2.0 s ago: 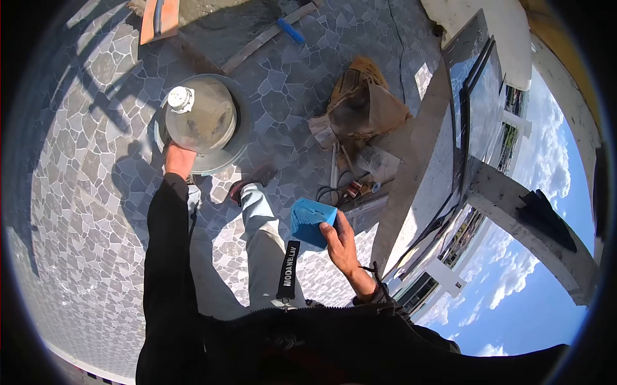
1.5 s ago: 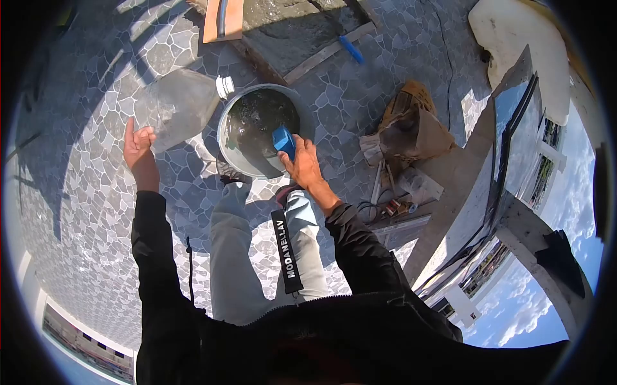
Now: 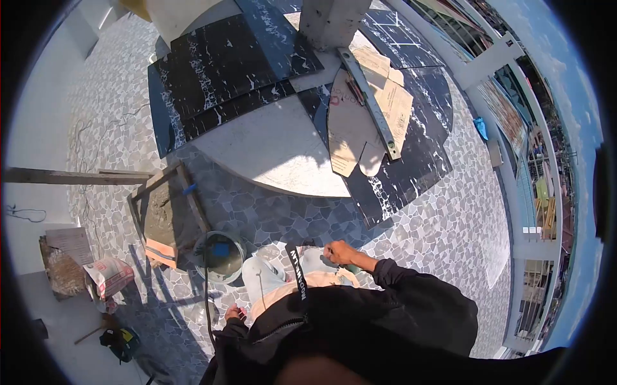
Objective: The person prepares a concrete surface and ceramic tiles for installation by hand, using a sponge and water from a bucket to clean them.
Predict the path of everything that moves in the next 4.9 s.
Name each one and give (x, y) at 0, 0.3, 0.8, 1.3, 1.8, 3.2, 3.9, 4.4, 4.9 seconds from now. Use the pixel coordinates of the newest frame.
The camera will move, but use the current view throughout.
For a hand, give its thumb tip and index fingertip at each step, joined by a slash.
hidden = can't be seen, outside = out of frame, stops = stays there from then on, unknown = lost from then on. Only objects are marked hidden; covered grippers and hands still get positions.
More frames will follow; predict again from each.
metal spirit level: (370, 102) (370, 102) (370, 102) (370, 102) (366, 93) (363, 112) stops
left hand: (235, 306)/(235, 302) (210, 242)/(211, 237) (186, 60)/(201, 51) (130, 17)/outside (221, 93)/(236, 77) (150, 154)/(151, 158) (165, 138)/(168, 139) (166, 140)/(168, 143) (163, 144)/(164, 144)
right hand: (330, 256)/(327, 254) (324, 224)/(323, 222) (291, 160)/(293, 162) (299, 149)/(300, 152) (377, 123)/(396, 120) (193, 150)/(196, 153) (206, 165)/(210, 168) (226, 181)/(228, 183) (216, 186)/(221, 186)

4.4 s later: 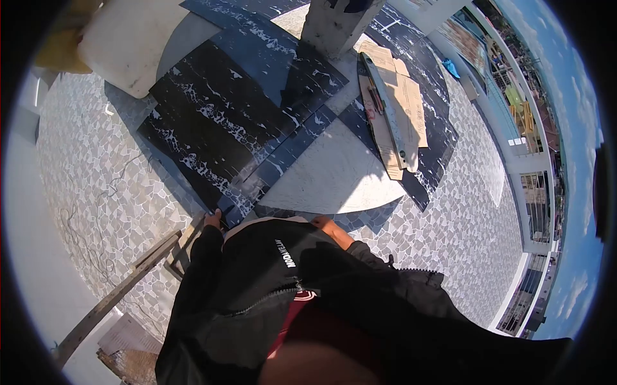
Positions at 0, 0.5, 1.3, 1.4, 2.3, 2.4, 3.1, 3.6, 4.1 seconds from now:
metal spirit level: (386, 108) (386, 108) (386, 108) (386, 108) (386, 108) (386, 108) (381, 110) (379, 125) (271, 90)
left hand: (217, 208)/(217, 210) (221, 217)/(217, 214) (236, 267)/(242, 242) (239, 264)/(244, 238) (250, 228)/(254, 203) (260, 232)/(267, 208) (336, 260)/(338, 239) (333, 191)/(333, 176) (313, 180)/(312, 161)
right hand: (309, 223)/(308, 223) (309, 234)/(308, 230) (335, 258)/(322, 240) (356, 215)/(355, 208) outside/(465, 380) (465, 384)/(468, 379) (400, 154)/(411, 147) (407, 183)/(411, 172) (312, 133)/(320, 121)

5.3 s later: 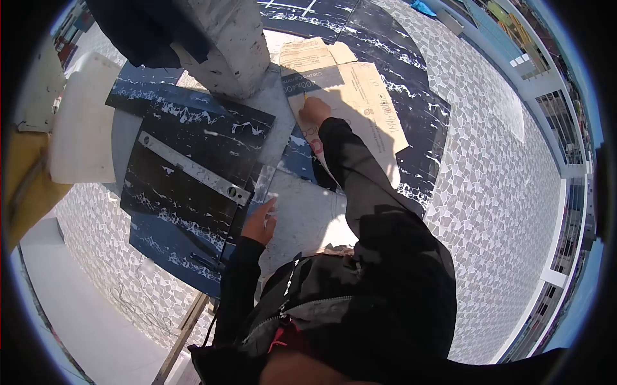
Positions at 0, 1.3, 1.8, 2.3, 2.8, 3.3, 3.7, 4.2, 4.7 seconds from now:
utility knife and pencils bunch: (307, 102) (266, 189) (281, 199) (210, 160) (218, 184) (244, 258) (214, 313) (201, 273) (188, 285)
flattened cardboard tile box: (347, 106) (347, 106) (349, 113) (357, 109) (392, 131) (293, 116) (227, 197) (244, 187) (227, 189)
left hand: (273, 218)/(273, 200) (258, 189)/(265, 184) (266, 186)/(281, 184) (205, 154)/(206, 153) (210, 176)/(215, 181) (230, 261)/(249, 256) (202, 314)/(209, 305) (205, 278)/(204, 273) (185, 291)/(189, 285)
right hand: (304, 109)/(308, 108) (289, 126)/(294, 117) (320, 152)/(333, 140) (365, 177)/(377, 172) (360, 255)/(362, 235) (286, 371)/(263, 364) (294, 276)/(286, 266) (277, 240)/(280, 240) (218, 254)/(228, 262)

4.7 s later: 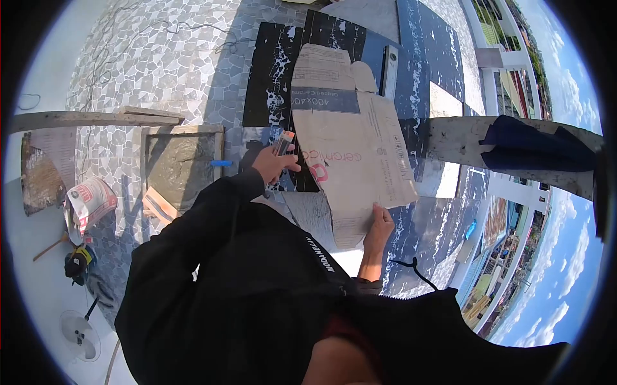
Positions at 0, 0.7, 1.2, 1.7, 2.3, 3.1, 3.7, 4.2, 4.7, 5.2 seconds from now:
utility knife and pencils bunch: (281, 147) (219, 120) outside outside outside hidden hidden outside outside outside
flattened cardboard tile box: (349, 144) (337, 113) (324, 47) outside (391, 23) outside outside outside outside outside
left hand: (294, 156)/(292, 155) (232, 121)/(234, 120) outside outside outside unknown
right hand: (378, 204)/(373, 216) (341, 171)/(336, 174) (317, 47)/(307, 52) outside (434, 7)/(431, 10) unknown

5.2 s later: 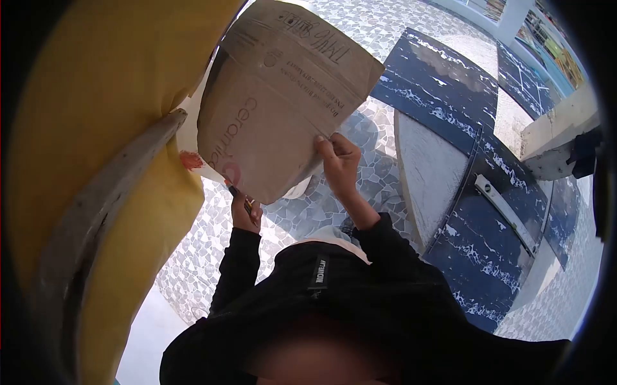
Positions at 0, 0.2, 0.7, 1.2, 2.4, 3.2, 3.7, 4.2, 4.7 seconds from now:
utility knife and pencils bunch: (242, 199) (228, 199) (186, 212) (182, 194) (159, 177) (143, 184) (128, 181) (154, 183) (343, 186)
flattened cardboard tile box: (284, 101) (269, 143) (244, 146) (244, 140) (209, 113) (218, 109) (203, 99) (210, 102) (267, 118)
left hand: (238, 188)/(248, 185) (223, 184)/(233, 183) (186, 198)/(192, 200) (195, 194)/(190, 188) (140, 160)/(157, 140) (126, 160)/(143, 136) (110, 157)/(125, 133) (136, 162)/(151, 139) (355, 182)/(353, 184)
right hand: (322, 138)/(318, 143) (307, 177)/(308, 187) (249, 201)/(255, 198) (258, 219)/(264, 214) (230, 133)/(227, 133) (241, 118)/(242, 119) (215, 108)/(216, 107) (218, 133)/(220, 138) (390, 236)/(385, 245)

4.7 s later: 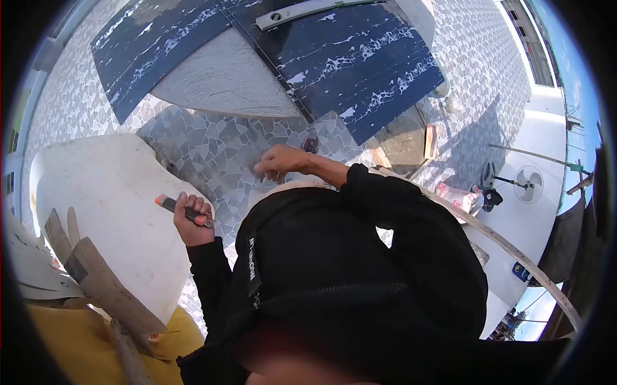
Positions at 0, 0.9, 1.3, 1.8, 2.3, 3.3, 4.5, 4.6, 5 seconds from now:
utility knife and pencils bunch: (184, 211) (189, 47) (213, 48) (252, 59) (255, 66) (266, 73) (254, 80) (252, 77) (247, 71)
left hand: (183, 196)/(185, 197) (197, 38)/(193, 44) (226, 45)/(224, 46) (265, 58)/(262, 62) (269, 65)/(266, 68) (278, 70)/(274, 76) (264, 75)/(261, 82) (262, 73)/(258, 81) (258, 70)/(252, 77)
right hand: (258, 168)/(268, 176) (399, 136)/(397, 137) (341, 139)/(341, 139) (325, 123)/(325, 127) (323, 105)/(318, 114) (316, 102)/(315, 112) (363, 88)/(356, 94) (375, 80)/(368, 87) (372, 80)/(367, 88)

